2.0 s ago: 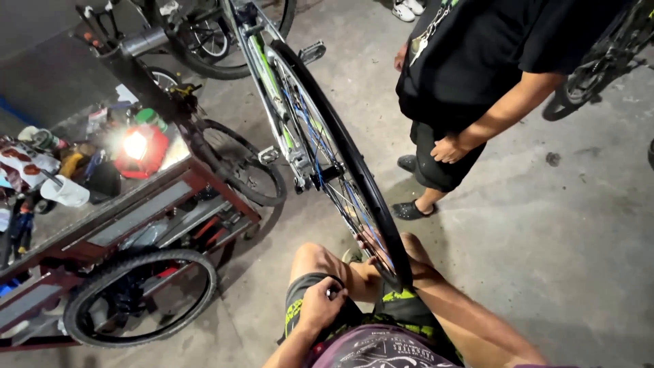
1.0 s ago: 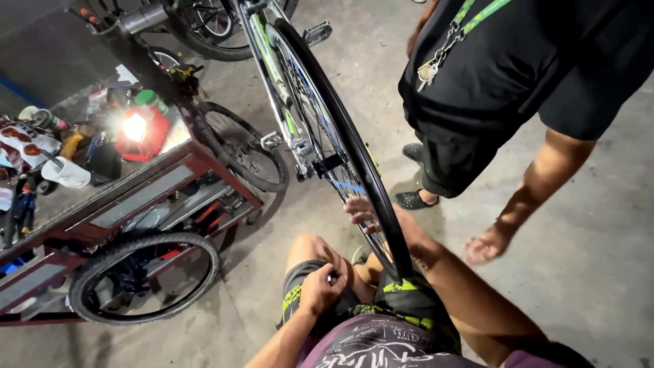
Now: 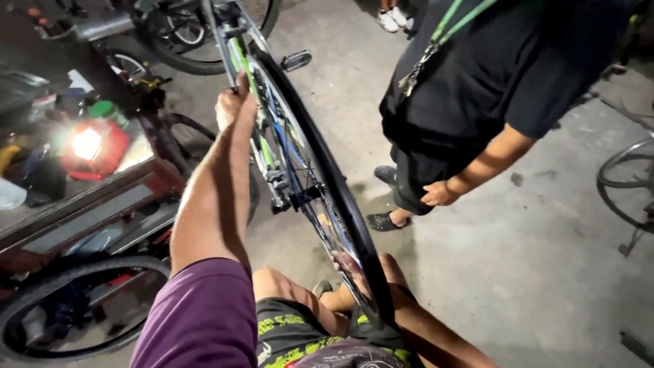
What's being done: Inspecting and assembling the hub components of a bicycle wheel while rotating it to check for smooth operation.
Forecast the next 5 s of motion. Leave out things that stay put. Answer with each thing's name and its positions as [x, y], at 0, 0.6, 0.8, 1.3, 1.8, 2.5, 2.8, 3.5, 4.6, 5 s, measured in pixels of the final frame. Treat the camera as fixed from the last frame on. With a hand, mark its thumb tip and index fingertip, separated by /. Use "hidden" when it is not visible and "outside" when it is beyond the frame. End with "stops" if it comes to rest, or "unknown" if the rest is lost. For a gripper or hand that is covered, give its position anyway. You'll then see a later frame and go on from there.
black bicycle wheel with blue spokes: [319, 191] [314, 196] [314, 192] [318, 188] [317, 189] [308, 186] [312, 186] [308, 190] [296, 210] [279, 212]
left hand: [242, 69]/[245, 101] [239, 72]/[248, 112] [241, 71]/[250, 109] [244, 72]/[250, 109] [241, 69]/[247, 106] [243, 69]/[249, 103] [243, 71]/[251, 105] [244, 71]/[246, 103] [319, 197]/[323, 196] [261, 284]/[256, 278]
right hand: [343, 261]/[333, 258] [370, 259]/[359, 263] [357, 267]/[362, 281] [376, 272]/[365, 245] [376, 269]/[355, 255] [377, 248]/[322, 236] [331, 135]/[286, 129] [353, 228]/[325, 247] [334, 187]/[338, 128] [307, 211]/[304, 153]

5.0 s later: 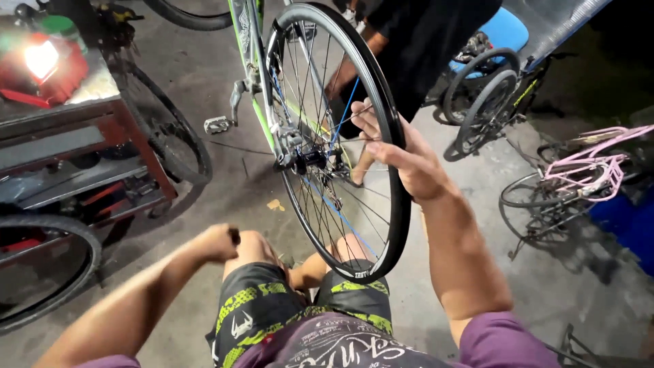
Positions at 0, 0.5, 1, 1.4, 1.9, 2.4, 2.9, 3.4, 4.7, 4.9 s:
black bicycle wheel with blue spokes: [333, 149] [327, 139] [323, 132] [322, 133] [324, 134] [319, 133] [328, 136] [347, 149] [362, 150] [356, 149]
round silver spoke wrench: hidden [340, 133] [360, 123] [356, 122] [363, 125] [354, 129] [370, 139] [356, 144] [355, 140] [346, 129]
left hand: [246, 244]/[238, 239] [362, 149]/[339, 140] [371, 132]/[364, 125] [371, 131]/[354, 115] [380, 134]/[359, 121] [367, 142]/[362, 127] [380, 123]/[374, 140] [358, 129]/[361, 146] [369, 130]/[355, 162] [335, 111]/[348, 137]
right hand: [367, 148]/[365, 100] [377, 163]/[375, 123] [372, 163]/[369, 137] [379, 163]/[374, 134] [375, 163]/[372, 140] [365, 173]/[372, 136] [373, 175]/[386, 142] [374, 148]/[374, 132] [364, 153]/[371, 136] [372, 136]/[362, 115]

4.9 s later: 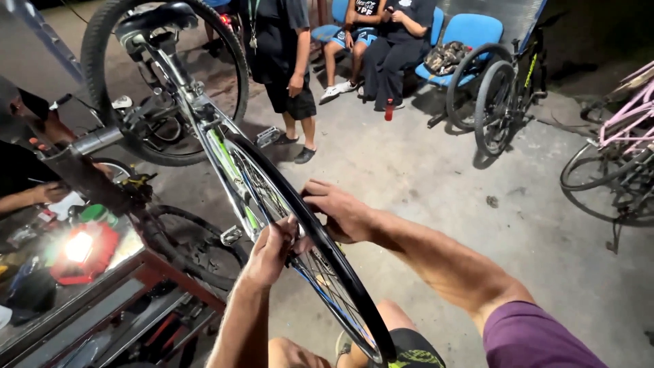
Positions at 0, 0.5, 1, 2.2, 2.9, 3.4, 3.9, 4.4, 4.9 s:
black bicycle wheel with blue spokes: [305, 247] [303, 248] [304, 254] [273, 242] [280, 244] [283, 246] [316, 243] [305, 244] [298, 239]
round silver spoke wrench: [295, 227] [299, 230] [312, 245] [299, 229] [295, 229] [295, 242] [292, 257] [286, 249] [291, 240]
left hand: [276, 218]/[303, 232] [294, 229]/[307, 229] [316, 224]/[317, 242] [317, 238]/[295, 224] [298, 239]/[297, 232] [305, 239]/[295, 237] [305, 237]/[295, 230] [310, 244]/[293, 240] [311, 243]/[294, 230]
right hand: [314, 229]/[300, 213] [319, 220]/[314, 224] [326, 275]/[318, 246] [329, 283]/[329, 261] [326, 281]/[315, 228] [317, 283]/[307, 232] [307, 281]/[305, 220] [309, 289]/[300, 226] [313, 286]/[302, 233]

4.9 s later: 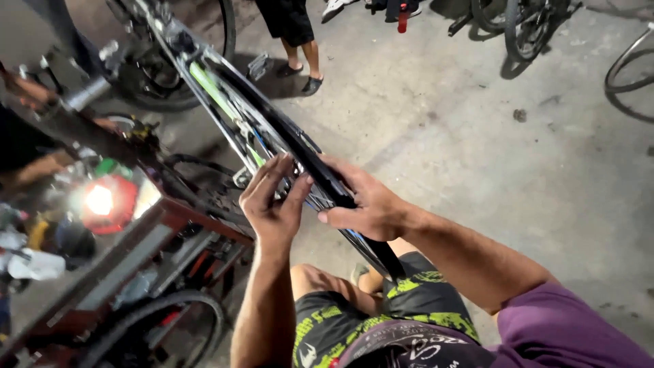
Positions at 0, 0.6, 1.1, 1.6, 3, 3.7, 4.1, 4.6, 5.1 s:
black bicycle wheel with blue spokes: [301, 172] [283, 178] [263, 189] [274, 182] [288, 179] [298, 184] [308, 184] [312, 174] [284, 183]
round silver spoke wrench: [293, 174] [294, 162] [288, 165] [309, 149] [313, 165] [299, 151] [302, 159] [279, 143] [305, 154]
left hand: [315, 175]/[295, 163] [310, 170]/[289, 156] [304, 171]/[283, 158] [322, 156]/[302, 145] [301, 171]/[324, 154] [283, 141]/[320, 152] [291, 136]/[325, 160] [258, 143]/[304, 150] [290, 140]/[312, 172]
right hand: [322, 218]/[305, 166] [335, 205]/[327, 160] [321, 212]/[301, 163] [333, 201]/[325, 160] [311, 169]/[329, 158] [313, 152]/[299, 144] [308, 154]/[295, 143] [303, 134]/[300, 114] [306, 161]/[314, 160]

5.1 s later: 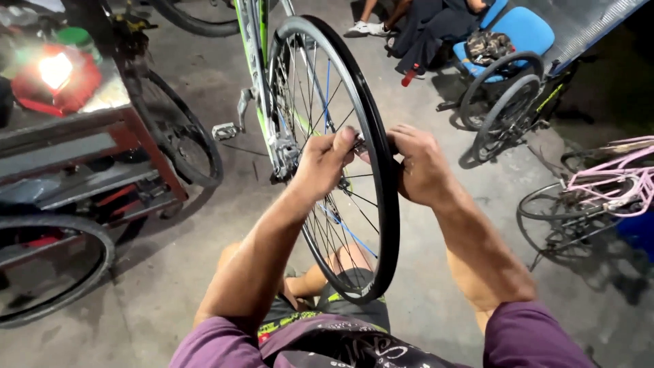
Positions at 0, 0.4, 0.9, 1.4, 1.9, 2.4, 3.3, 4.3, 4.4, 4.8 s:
black bicycle wheel with blue spokes: [333, 162] [335, 160] [339, 160] [330, 159] [311, 161] [301, 163] [321, 161] [330, 161] stops
round silver spoke wrench: [358, 145] [361, 165] [352, 172] [364, 188] [330, 140] [352, 142] [353, 148] [354, 156] [355, 161] [349, 143]
left hand: [354, 126]/[352, 164] [356, 146]/[352, 184] [330, 133]/[350, 175] [367, 204]/[365, 188] [334, 151]/[332, 147] [353, 142]/[351, 130] [354, 154]/[358, 135] [355, 152]/[366, 160] [350, 153]/[359, 172] [343, 123]/[352, 164]
right hand: [366, 152]/[374, 155] [374, 175]/[368, 154] [363, 172]/[370, 162] [366, 189]/[375, 177] [358, 148]/[360, 144] [342, 177]/[352, 161] [362, 185]/[373, 146] [363, 164]/[367, 162] [363, 168]/[369, 167] [343, 152]/[360, 142]

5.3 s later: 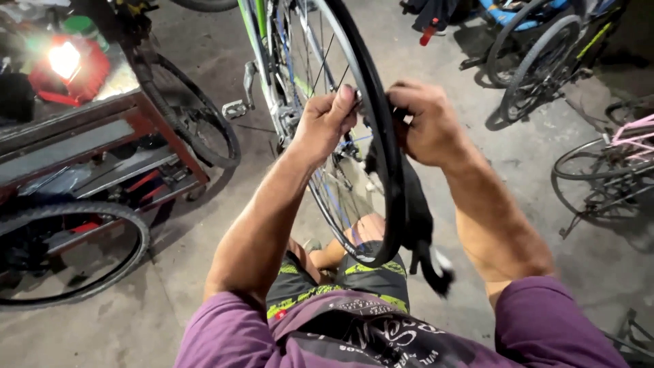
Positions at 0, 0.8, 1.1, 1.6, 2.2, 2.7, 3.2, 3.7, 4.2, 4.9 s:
black bicycle wheel with blue spokes: [337, 121] [339, 121] [336, 120] [339, 121] [336, 121] [321, 118] [321, 118] [350, 108] [386, 110] [341, 119]
round silver spoke wrench: [357, 100] [347, 110] [356, 115] [354, 111] [351, 90] [340, 110] [357, 100] [350, 126] [346, 123] [341, 119]
left hand: [350, 84]/[346, 123] [339, 105]/[356, 129] [345, 107]/[356, 138] [362, 109]/[352, 103] [354, 106]/[346, 97] [362, 125]/[341, 101] [371, 117]/[351, 99] [352, 136]/[351, 114] [352, 126]/[351, 118] [338, 115]/[353, 113]
right hand: [376, 110]/[381, 116] [369, 110]/[372, 113] [392, 124]/[368, 115] [362, 137]/[364, 115] [365, 213]/[369, 152] [359, 150]/[364, 114] [373, 150]/[374, 111] [369, 172]/[373, 101] [386, 160]/[390, 111] [364, 113]/[368, 116]

